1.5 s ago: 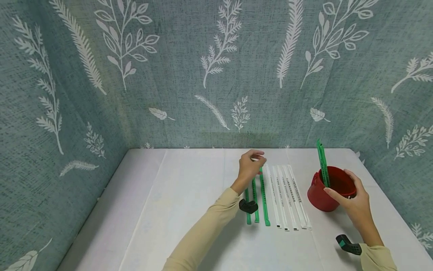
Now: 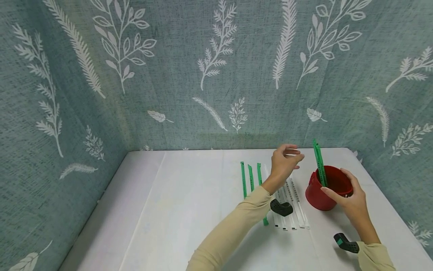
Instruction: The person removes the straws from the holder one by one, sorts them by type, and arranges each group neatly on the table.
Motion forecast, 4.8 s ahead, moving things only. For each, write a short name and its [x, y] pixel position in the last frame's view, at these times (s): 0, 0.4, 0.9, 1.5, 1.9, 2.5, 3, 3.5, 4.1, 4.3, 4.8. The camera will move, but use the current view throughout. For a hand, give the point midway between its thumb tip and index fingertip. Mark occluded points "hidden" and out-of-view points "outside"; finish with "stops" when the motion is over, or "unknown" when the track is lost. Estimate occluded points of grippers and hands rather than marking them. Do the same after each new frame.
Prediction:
green wrapped straw: [319, 163] [319, 163] [319, 163] [319, 163] [318, 162] [315, 158] [310, 154] [302, 149] [285, 154] [280, 157] [267, 161]
left hand: [295, 151] [301, 151] [312, 157] [312, 157] [310, 153] [303, 145] [296, 137] [289, 132] [273, 136] [269, 138] [257, 141]

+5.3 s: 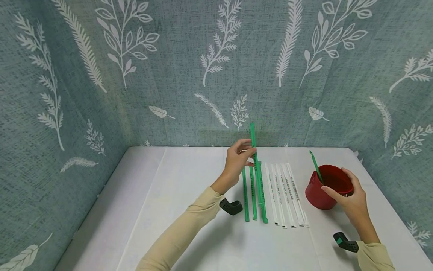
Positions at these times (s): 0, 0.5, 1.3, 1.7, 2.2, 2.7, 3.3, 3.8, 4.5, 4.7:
green wrapped straw: [256, 164] [244, 169] [233, 182] [233, 185] stops
left hand: [248, 144] [238, 148] [228, 162] [227, 168] [226, 170] [230, 163] [245, 155] [254, 152] [271, 149] [277, 149]

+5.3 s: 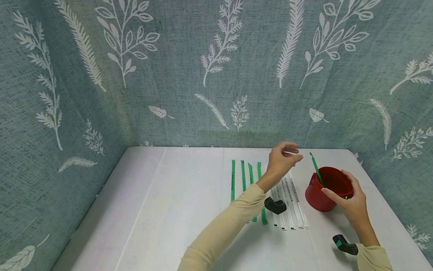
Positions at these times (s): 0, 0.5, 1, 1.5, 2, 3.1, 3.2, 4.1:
green wrapped straw: [317, 171] [317, 171] [317, 172] [318, 172] [319, 169] [320, 161] [318, 160] [297, 156]
left hand: [294, 151] [306, 155] [310, 160] [311, 163] [309, 158] [304, 143] [303, 141] [279, 135]

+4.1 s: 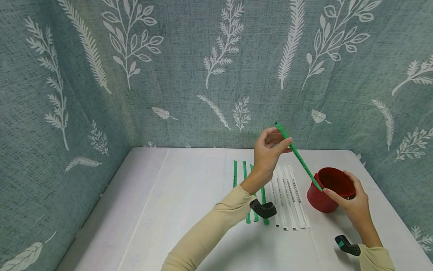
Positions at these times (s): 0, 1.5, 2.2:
green wrapped straw: [298, 157] [250, 170] [234, 176]
left hand: [280, 135] [237, 144] [227, 148]

